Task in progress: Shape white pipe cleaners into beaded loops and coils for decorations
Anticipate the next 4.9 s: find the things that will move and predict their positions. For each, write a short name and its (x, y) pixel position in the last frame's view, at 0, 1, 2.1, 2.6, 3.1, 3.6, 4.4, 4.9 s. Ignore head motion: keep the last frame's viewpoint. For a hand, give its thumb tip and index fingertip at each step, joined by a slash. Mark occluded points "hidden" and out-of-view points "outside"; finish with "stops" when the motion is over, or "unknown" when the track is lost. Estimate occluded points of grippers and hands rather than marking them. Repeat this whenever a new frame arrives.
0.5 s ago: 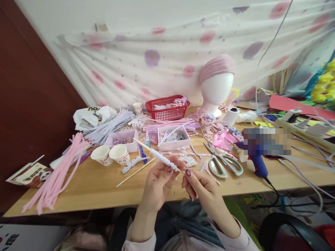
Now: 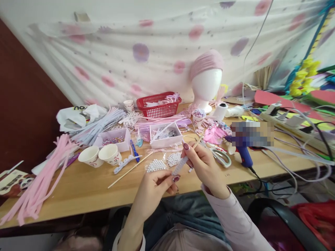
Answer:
wooden stick: (183, 162) (182, 164) (181, 167) (177, 167) (174, 175) (176, 181) (163, 169) (145, 166)
coiled white pipe cleaner: (180, 166) (179, 167) (181, 168) (176, 169) (177, 172) (183, 174) (163, 164) (141, 158)
left hand: (178, 175)/(180, 174) (177, 169)/(183, 178) (182, 174)/(184, 175) (179, 174)/(182, 174) (175, 175)/(177, 185) (175, 184)/(178, 177) (168, 160)/(169, 160) (131, 147)/(142, 155)
right hand: (186, 143)/(183, 157) (185, 151)/(182, 164) (183, 152)/(182, 167) (181, 160)/(182, 164) (186, 157)/(182, 162) (190, 156)/(192, 166) (174, 156)/(175, 166) (154, 184)/(162, 195)

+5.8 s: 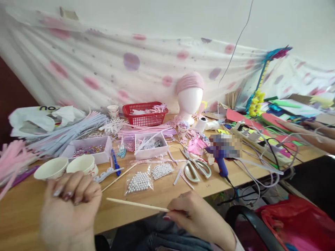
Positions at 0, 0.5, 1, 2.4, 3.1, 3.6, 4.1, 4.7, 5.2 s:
wooden stick: (147, 206) (186, 148) stops
coiled white pipe cleaner: (112, 180) (106, 184) (121, 189) hidden (104, 176) (99, 173) (104, 174) (118, 175) (118, 174)
straight white pipe cleaner: (148, 141) (148, 141) (148, 141) (148, 141) (143, 140) (151, 164) (168, 163) (170, 168) (151, 170)
left hand: (60, 176)/(61, 197) (106, 175)/(107, 184) (122, 177)/(121, 186) (105, 180)/(109, 191) (93, 172)/(96, 165) (90, 168)/(82, 176) (86, 165)/(85, 178) (104, 162)/(105, 176) (103, 166)/(100, 173)
right hand: (166, 211)/(174, 224) (192, 153)/(190, 153) (174, 153)/(173, 156) (126, 197)/(125, 198) (150, 141)/(145, 143) (137, 166)/(141, 171) (142, 172)/(148, 179) (139, 176)/(141, 181) (146, 181)/(147, 186)

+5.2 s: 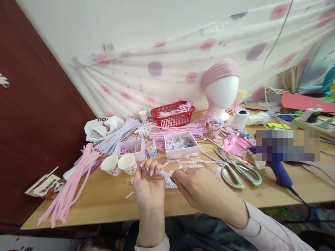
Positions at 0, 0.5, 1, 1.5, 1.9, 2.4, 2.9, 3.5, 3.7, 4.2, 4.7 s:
coiled white pipe cleaner: (154, 172) (155, 173) (157, 173) (157, 173) (157, 172) (161, 171) (165, 170) (176, 172) (177, 173) (175, 170) (174, 175)
straight white pipe cleaner: (183, 170) (182, 171) (182, 170) hidden hidden hidden (180, 168) (186, 169) (186, 169) (190, 167) (189, 171)
left hand: (141, 163)/(140, 169) (143, 164)/(143, 171) (141, 161)/(141, 166) (142, 160)/(144, 168) (142, 160)/(145, 167) (146, 160)/(153, 165) (162, 170)/(160, 166) (173, 175)/(178, 169) (171, 175)/(174, 171) (168, 172)/(172, 169) (172, 177)/(177, 170)
right hand: (179, 180)/(181, 185) (173, 182)/(172, 184) (178, 185)/(178, 189) (175, 186)/(173, 187) (177, 183)/(175, 184) (180, 180)/(174, 179) (180, 169)/(178, 169) (184, 172)/(180, 168) (187, 171)/(187, 173) (199, 167)/(199, 171) (197, 171)/(196, 174)

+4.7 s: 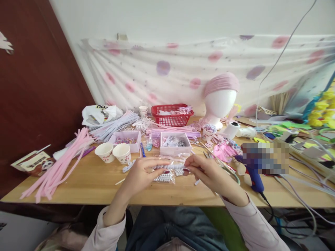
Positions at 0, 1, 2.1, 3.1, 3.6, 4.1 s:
coiled white pipe cleaner: (166, 167) (155, 172) (165, 186) hidden hidden (183, 151)
straight white pipe cleaner: (179, 167) (176, 156) (167, 145) (171, 146) stops
left hand: (165, 169)/(170, 163) (155, 170)/(156, 179) (173, 187)/(170, 195) unknown
right hand: (187, 166)/(186, 169) (193, 150)/(192, 156) (184, 130)/(184, 136) (211, 150)/(203, 149) (191, 154)/(193, 164) (190, 148)/(188, 153)

